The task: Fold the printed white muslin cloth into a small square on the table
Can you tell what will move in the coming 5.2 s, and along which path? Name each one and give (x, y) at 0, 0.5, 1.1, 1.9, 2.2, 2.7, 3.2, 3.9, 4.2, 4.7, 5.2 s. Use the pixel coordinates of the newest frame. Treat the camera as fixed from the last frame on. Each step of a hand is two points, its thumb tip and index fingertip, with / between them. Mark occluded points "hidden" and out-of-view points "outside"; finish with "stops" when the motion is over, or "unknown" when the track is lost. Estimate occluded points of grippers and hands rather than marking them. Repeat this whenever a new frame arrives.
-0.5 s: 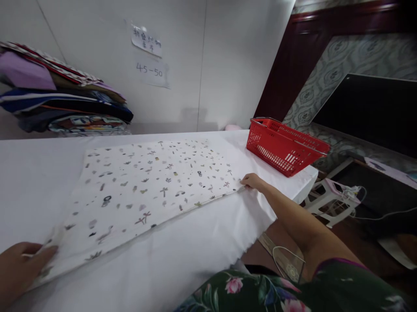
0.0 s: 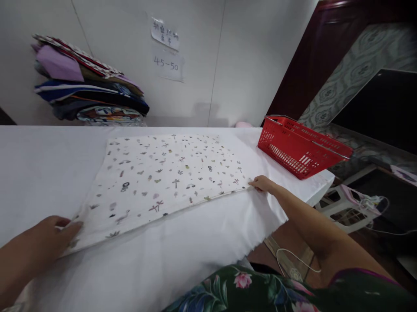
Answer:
right hand: (247, 184)/(255, 187) (243, 183)/(242, 185) (225, 193)/(220, 192) (227, 193)/(223, 196) (227, 195)/(222, 195) (226, 188)/(222, 189) (225, 192)/(220, 192) (228, 193)/(220, 193) (230, 190)/(222, 189) (232, 194)/(224, 195) (230, 196)/(224, 196)

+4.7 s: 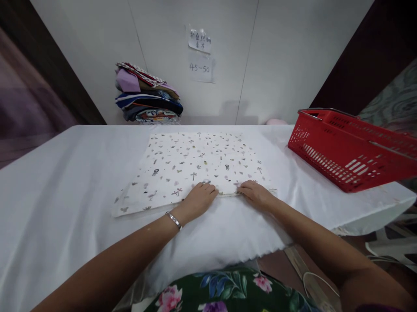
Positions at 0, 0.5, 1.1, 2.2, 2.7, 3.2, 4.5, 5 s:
right hand: (244, 193)/(236, 192) (241, 195)/(236, 193) (241, 192)/(236, 194) (247, 193)/(239, 197) (221, 178)/(214, 171) (206, 165)/(203, 156) (216, 138)/(219, 135) (232, 142)/(234, 139)

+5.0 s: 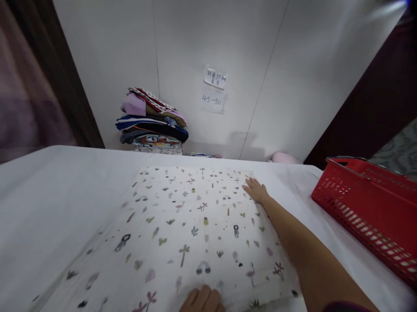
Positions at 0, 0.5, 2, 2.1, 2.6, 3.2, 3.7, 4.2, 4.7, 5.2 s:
printed white muslin cloth: (192, 217) (192, 218) (188, 224) (189, 219) (189, 220) (188, 220) (194, 225) (193, 236) (200, 234) (200, 229)
right hand: (244, 186)/(246, 180) (227, 199)/(227, 189) unknown

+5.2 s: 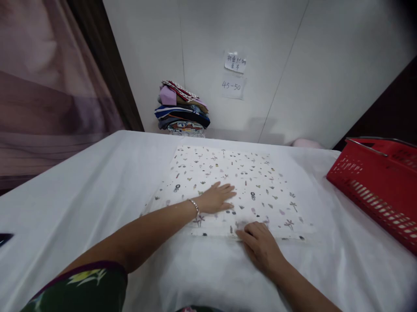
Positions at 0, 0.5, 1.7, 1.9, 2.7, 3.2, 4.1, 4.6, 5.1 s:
printed white muslin cloth: (223, 184) (221, 183) (220, 187) (220, 186) (219, 186) (222, 190) (222, 192) (218, 192) (216, 192)
left hand: (230, 199)/(234, 185) (210, 197)/(209, 191) (189, 224)/(203, 220) (190, 226)/(202, 221) (197, 231)/(200, 233) (194, 231)/(195, 237) (136, 228)/(149, 218) (151, 217)/(153, 220) (147, 214)/(144, 216)
right hand: (246, 236)/(238, 235) (246, 237)/(239, 234) (230, 232)/(224, 232) (223, 230)/(218, 229) (220, 234)/(216, 230) (207, 231)/(204, 232) (190, 231)/(181, 226) (176, 229)/(170, 221) (159, 228)/(153, 221)

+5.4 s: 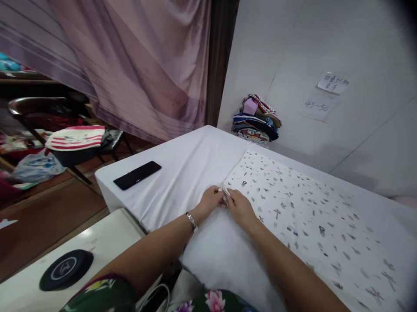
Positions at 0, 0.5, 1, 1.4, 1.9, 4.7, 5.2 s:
printed white muslin cloth: (289, 201) (288, 201) (288, 200) (289, 201) (289, 199) (286, 191) (287, 197)
left hand: (227, 193)/(224, 193) (223, 195)/(222, 197) (223, 195)/(220, 198) (225, 191)/(218, 198) (216, 197)/(210, 204) (263, 146)/(261, 149) (246, 187)/(246, 182)
right hand: (229, 196)/(224, 193) (226, 197)/(223, 195) (224, 201)/(221, 195) (223, 202)/(219, 193) (244, 228)/(235, 213) (235, 231)/(234, 210) (239, 232)/(235, 211)

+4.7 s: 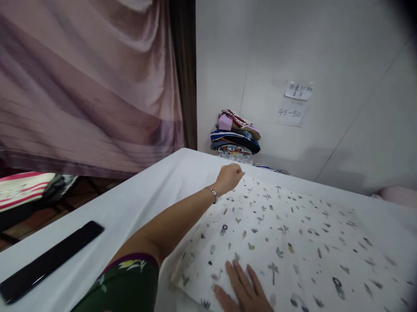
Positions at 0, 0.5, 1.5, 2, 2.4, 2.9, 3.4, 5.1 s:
printed white muslin cloth: (281, 238) (284, 250) (289, 254) (271, 234) (281, 245) (281, 245) (288, 251) (327, 263)
left hand: (243, 173)/(241, 176) (228, 241)/(228, 229) unknown
right hand: outside/(215, 286) outside/(216, 291) outside outside outside outside outside/(290, 302) outside

